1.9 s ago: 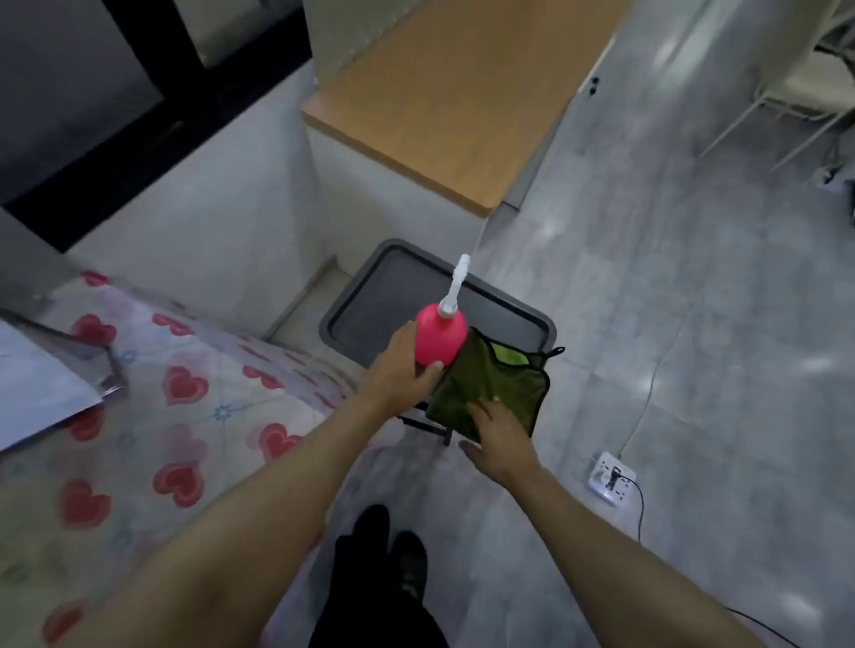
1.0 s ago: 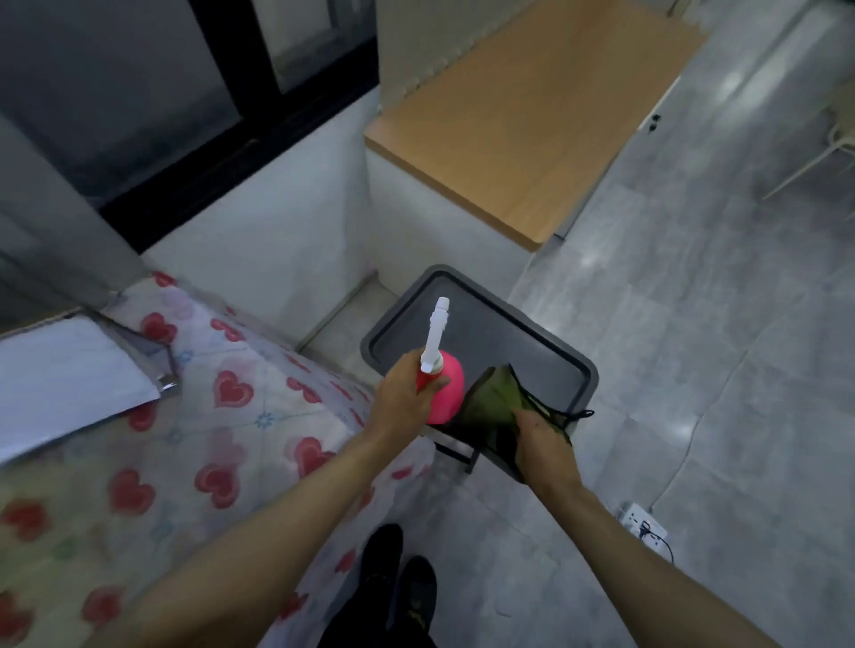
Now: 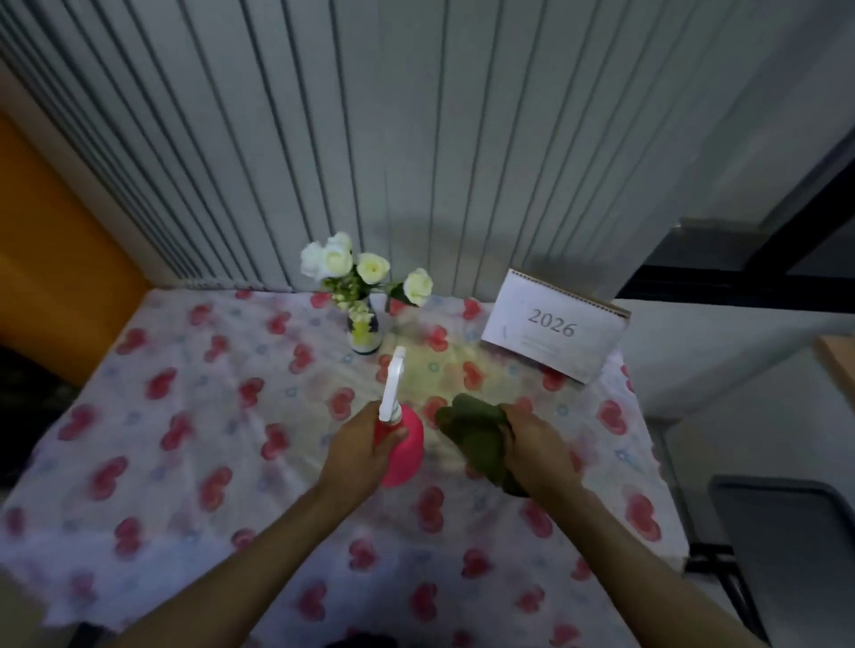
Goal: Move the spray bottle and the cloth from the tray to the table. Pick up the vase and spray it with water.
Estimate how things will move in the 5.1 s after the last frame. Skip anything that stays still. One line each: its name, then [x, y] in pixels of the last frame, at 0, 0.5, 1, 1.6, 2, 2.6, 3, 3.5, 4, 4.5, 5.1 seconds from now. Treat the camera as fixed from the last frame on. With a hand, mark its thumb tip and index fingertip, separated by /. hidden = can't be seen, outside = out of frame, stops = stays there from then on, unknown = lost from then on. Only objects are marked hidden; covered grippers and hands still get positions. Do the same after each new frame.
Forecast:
pink spray bottle with white nozzle: [405, 438] [328, 435] [325, 448] [301, 443] [310, 428] [365, 382] [375, 383] [398, 417] [367, 417] [307, 413] [294, 441]
green cloth with black trim: [478, 434] [383, 414] [390, 431] [307, 426] stops
painted ceramic vase with white roses: [362, 325] [362, 325] [362, 325] [362, 325] [366, 330] [351, 289] [343, 240] [342, 234] [326, 239] [325, 231] [317, 225]
left hand: [402, 429]/[395, 416] [328, 431]/[321, 421] [325, 452]/[322, 430] [321, 356]/[319, 342] [361, 295]/[352, 289] [337, 250]/[342, 240] [318, 189]/[328, 180] [314, 178]/[324, 166] [343, 179]/[323, 163] [333, 160]/[297, 177] [320, 145]/[288, 157]
right hand: [497, 421]/[493, 419] [431, 456]/[423, 418] [400, 501]/[403, 463] [303, 422]/[324, 402] [322, 406]/[331, 372] [378, 291]/[368, 307] [373, 256]/[367, 307] [389, 278]/[389, 345] [362, 278]/[363, 321] [286, 255]/[305, 317] [284, 309]/[300, 357]

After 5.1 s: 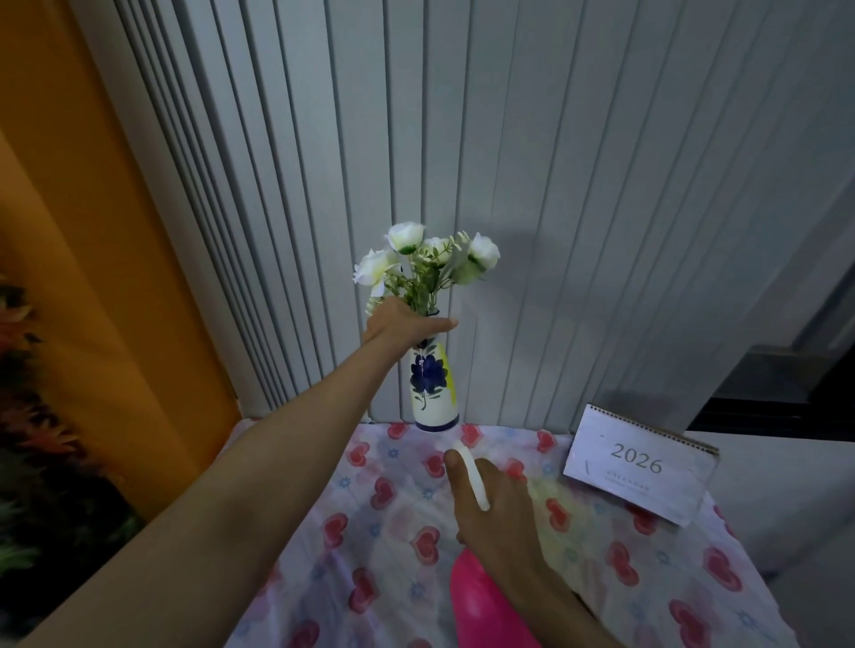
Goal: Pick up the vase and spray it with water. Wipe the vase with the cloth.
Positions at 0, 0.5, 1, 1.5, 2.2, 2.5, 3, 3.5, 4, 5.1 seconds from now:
pink spray bottle with white nozzle: [481, 588] [423, 570] [424, 594] [443, 599] stops
green cloth with black trim: [506, 571] [506, 571] [506, 571] [525, 574] [549, 543] [580, 414] [564, 419] [552, 396] [552, 395] [577, 463]
painted ceramic vase with white roses: [430, 370] [422, 387] [414, 424] [429, 436] [460, 437] [487, 423] [478, 406] [491, 401] [491, 391] [501, 377]
left hand: [465, 317]/[424, 322] [431, 354]/[423, 341] [427, 397]/[423, 378] [437, 405]/[432, 387] [468, 390]/[460, 386] [503, 362]/[488, 369] [501, 330]/[473, 341] [517, 314]/[487, 321] [523, 307]/[497, 312] [502, 288]/[493, 293]
right hand: [455, 454]/[462, 498] [421, 501]/[430, 484] [413, 551]/[429, 520] outside/[486, 582] [561, 521]/[552, 530] [565, 395]/[554, 388] [493, 451]/[498, 411] [525, 354]/[501, 362] [519, 365]/[507, 353] [538, 380]/[511, 396]

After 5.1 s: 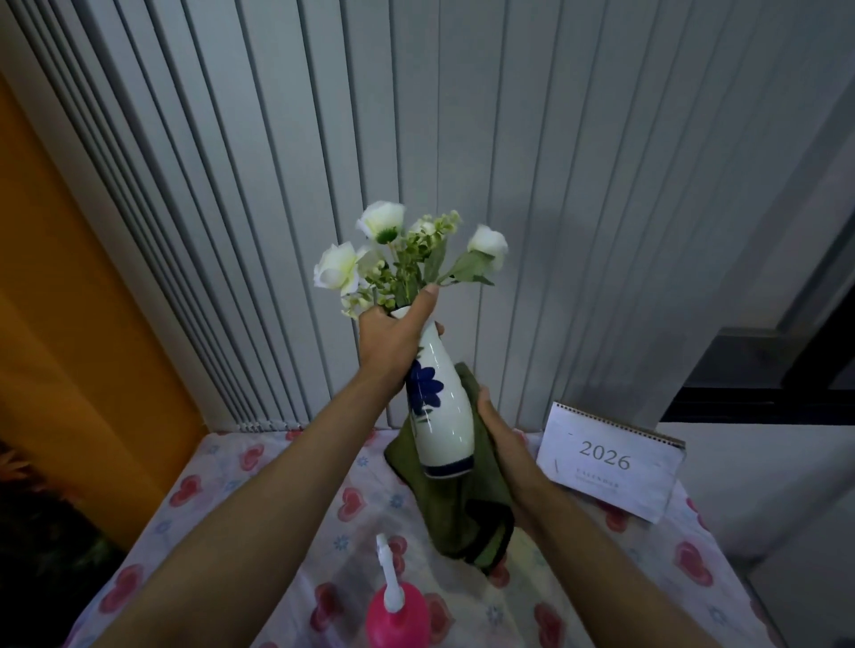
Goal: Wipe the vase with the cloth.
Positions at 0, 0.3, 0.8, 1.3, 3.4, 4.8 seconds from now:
green cloth with black trim: [461, 494] [466, 489] [462, 432] [471, 448] [433, 458] [437, 408]
painted ceramic vase with white roses: [433, 387] [445, 374] [443, 404] [440, 373] [412, 396] [411, 394]
left hand: [433, 293]/[427, 298] [435, 274]/[441, 295] [475, 303]/[475, 343] [434, 291]/[444, 309] [416, 297]/[429, 337] [426, 295]/[446, 307]
right hand: [473, 388]/[453, 405] [478, 406]/[478, 392] [475, 371]/[473, 354] [444, 442]/[445, 407] [431, 440]/[437, 391] [443, 327]/[430, 316]

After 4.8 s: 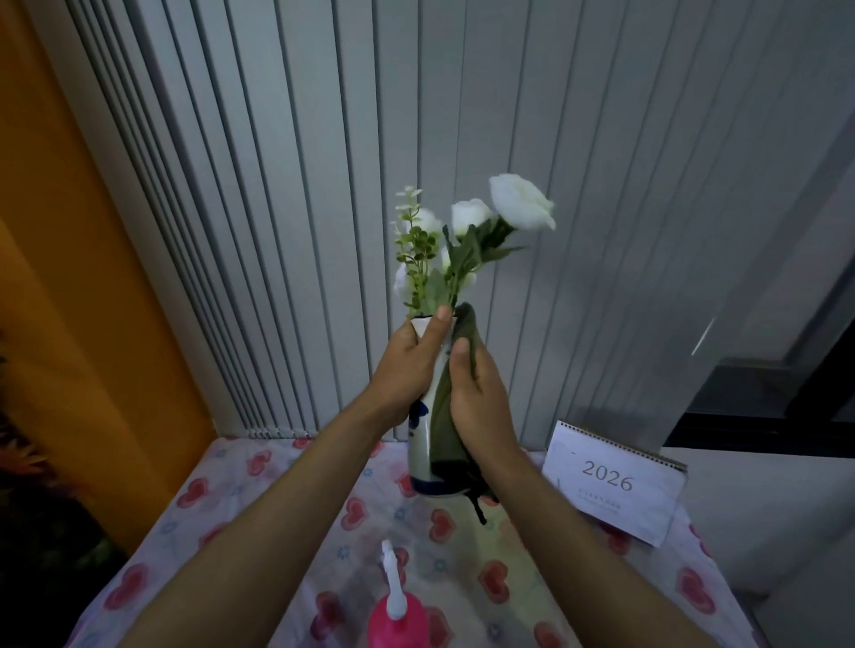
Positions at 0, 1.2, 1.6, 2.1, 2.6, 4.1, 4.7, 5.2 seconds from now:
green cloth with black trim: [449, 414] [448, 468] [433, 432] [424, 455] [447, 413] [429, 460] [434, 490] [447, 440]
painted ceramic vase with white roses: [425, 401] [442, 360] [421, 375] [408, 370] [412, 361] [416, 383] [436, 360] [423, 371]
left hand: [443, 309]/[460, 321] [427, 273]/[441, 294] [436, 290]/[445, 311] [408, 290]/[420, 302] [406, 273]/[433, 297] [411, 299]/[430, 313] [400, 263]/[439, 282] [427, 279]/[436, 298]
right hand: [458, 339]/[446, 329] [451, 399]/[473, 375] [452, 368]/[457, 333] [424, 413]/[433, 371] [439, 320]/[425, 299] [435, 427]/[447, 377] [492, 391]/[480, 396] [443, 406]/[457, 351]

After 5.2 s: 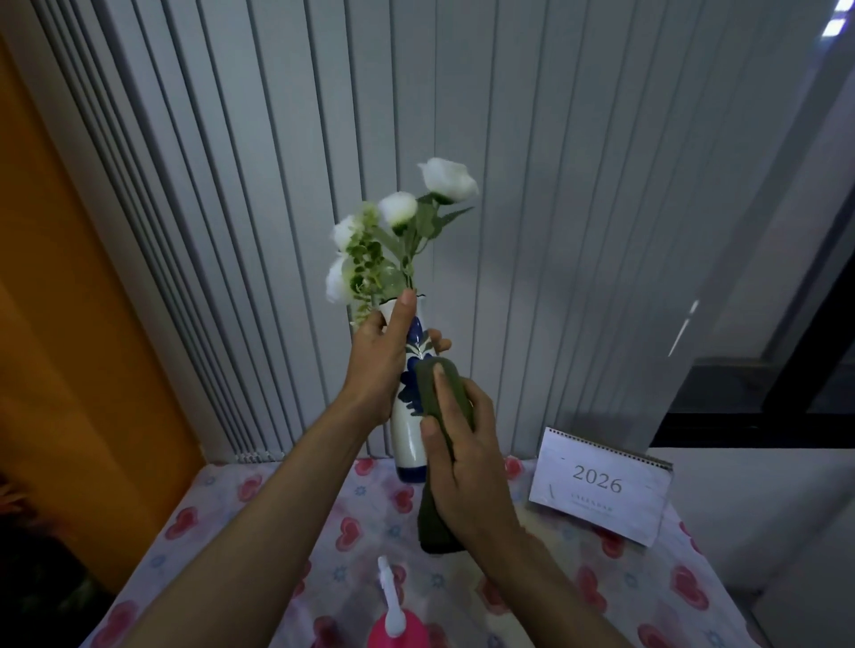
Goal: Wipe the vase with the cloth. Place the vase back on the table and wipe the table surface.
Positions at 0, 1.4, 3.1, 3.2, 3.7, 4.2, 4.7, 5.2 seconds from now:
green cloth with black trim: [436, 448] [429, 413] [470, 481] [472, 492] [465, 527] [462, 511] [448, 566] [438, 557]
painted ceramic vase with white roses: [410, 383] [402, 383] [423, 418] [416, 435] [425, 463] [429, 452] [430, 489] [422, 488]
left hand: [410, 295]/[419, 313] [417, 288]/[429, 312] [435, 353]/[422, 353] [431, 396]/[415, 404] [430, 444]/[423, 454] [449, 443]/[409, 442] [420, 495]/[409, 500] [374, 580]/[360, 554]
right hand: [430, 415]/[441, 362] [423, 376]/[432, 327] [465, 432]/[463, 437] [468, 448]/[467, 443] [468, 491]/[475, 471] [460, 488]/[473, 470] [436, 568]/[443, 518] [438, 548]/[435, 514]

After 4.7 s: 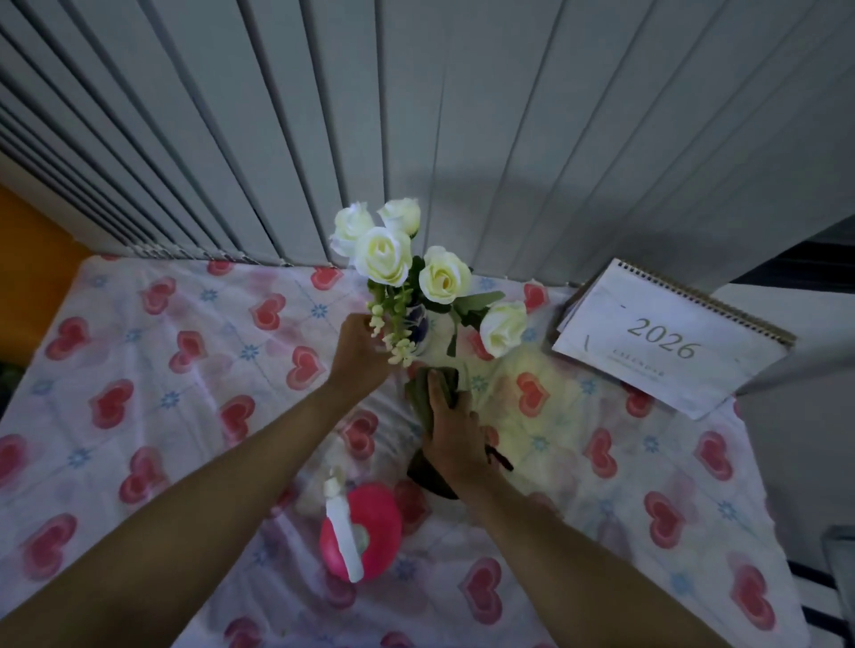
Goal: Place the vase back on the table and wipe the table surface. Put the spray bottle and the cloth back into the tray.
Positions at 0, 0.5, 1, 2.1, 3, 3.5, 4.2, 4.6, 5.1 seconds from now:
pink spray bottle with white nozzle: [359, 530] [359, 530] [359, 530] [359, 530] [373, 533] [492, 572] outside outside outside
green cloth with black trim: [433, 428] [421, 411] [436, 408] [424, 503] [479, 568] [606, 633] outside outside outside
left hand: [402, 342]/[386, 341] [338, 425]/[321, 392] [335, 424]/[322, 390] [315, 504]/[309, 469] [385, 554]/[358, 494] [507, 587]/[490, 555] outside outside outside
right hand: [417, 427]/[431, 369] [421, 400]/[422, 358] [443, 386]/[452, 345] [431, 504]/[432, 456] [484, 552]/[510, 498] [621, 629]/[671, 588] outside outside outside

